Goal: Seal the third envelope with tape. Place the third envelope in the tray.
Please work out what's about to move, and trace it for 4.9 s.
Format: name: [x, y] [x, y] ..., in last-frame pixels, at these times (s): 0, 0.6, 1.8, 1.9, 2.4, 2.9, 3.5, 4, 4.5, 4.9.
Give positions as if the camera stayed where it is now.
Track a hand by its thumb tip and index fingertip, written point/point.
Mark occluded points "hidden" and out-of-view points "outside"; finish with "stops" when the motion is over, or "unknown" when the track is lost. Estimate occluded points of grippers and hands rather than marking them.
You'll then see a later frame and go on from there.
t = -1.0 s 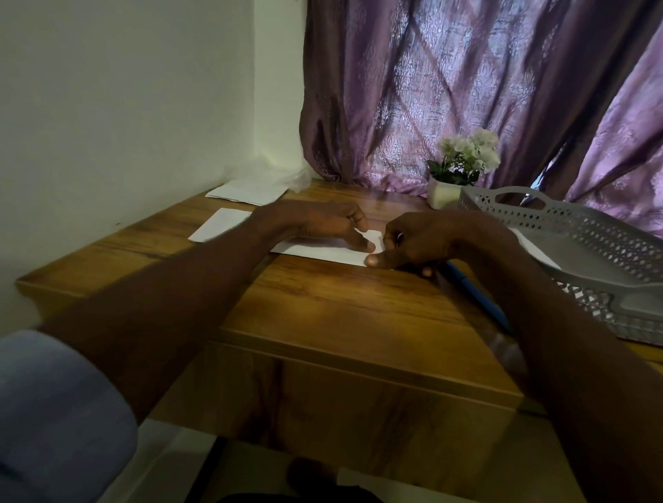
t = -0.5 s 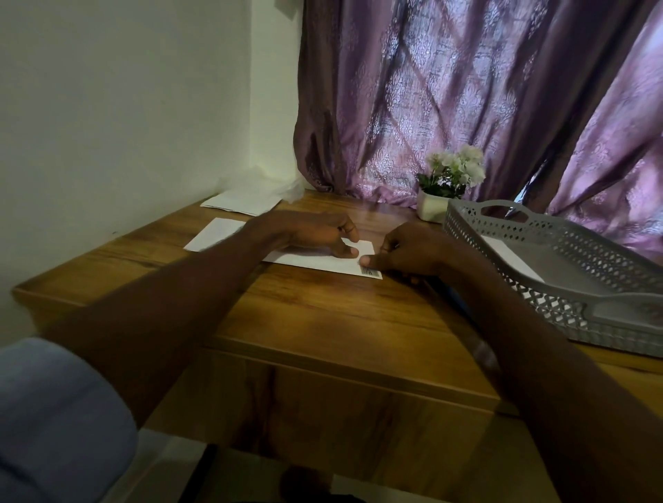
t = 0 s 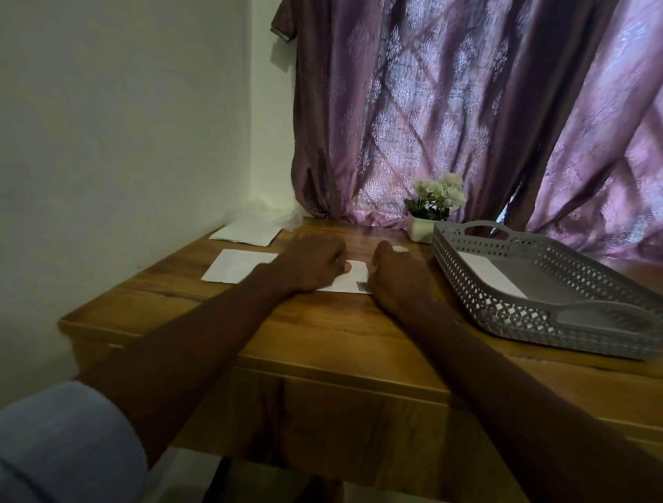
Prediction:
white stamped envelope: [284, 272] [286, 272] [326, 235] [340, 207] [505, 143] [522, 271] [492, 278] stops
small roll of stamp tape: [400, 252] [400, 252] [400, 252] [400, 252] [400, 252] [400, 252] [400, 252] [400, 252] [393, 245] [387, 240]
left hand: [350, 263]/[341, 264] [244, 259]/[214, 264] [237, 231]/[233, 214] [252, 205]/[248, 191] [425, 86]/[423, 83] [451, 218]/[442, 212] [449, 241]/[446, 231] [452, 242]/[450, 235] [425, 207]/[423, 212] [342, 257]/[321, 248]
right hand: [376, 271]/[381, 260] [357, 264]/[368, 271] [352, 211]/[343, 201] [371, 185]/[362, 174] [536, 148]/[527, 139] [558, 278]/[554, 277] [502, 288]/[513, 288] [500, 289]/[512, 290] [491, 226]/[497, 228] [385, 244]/[390, 237]

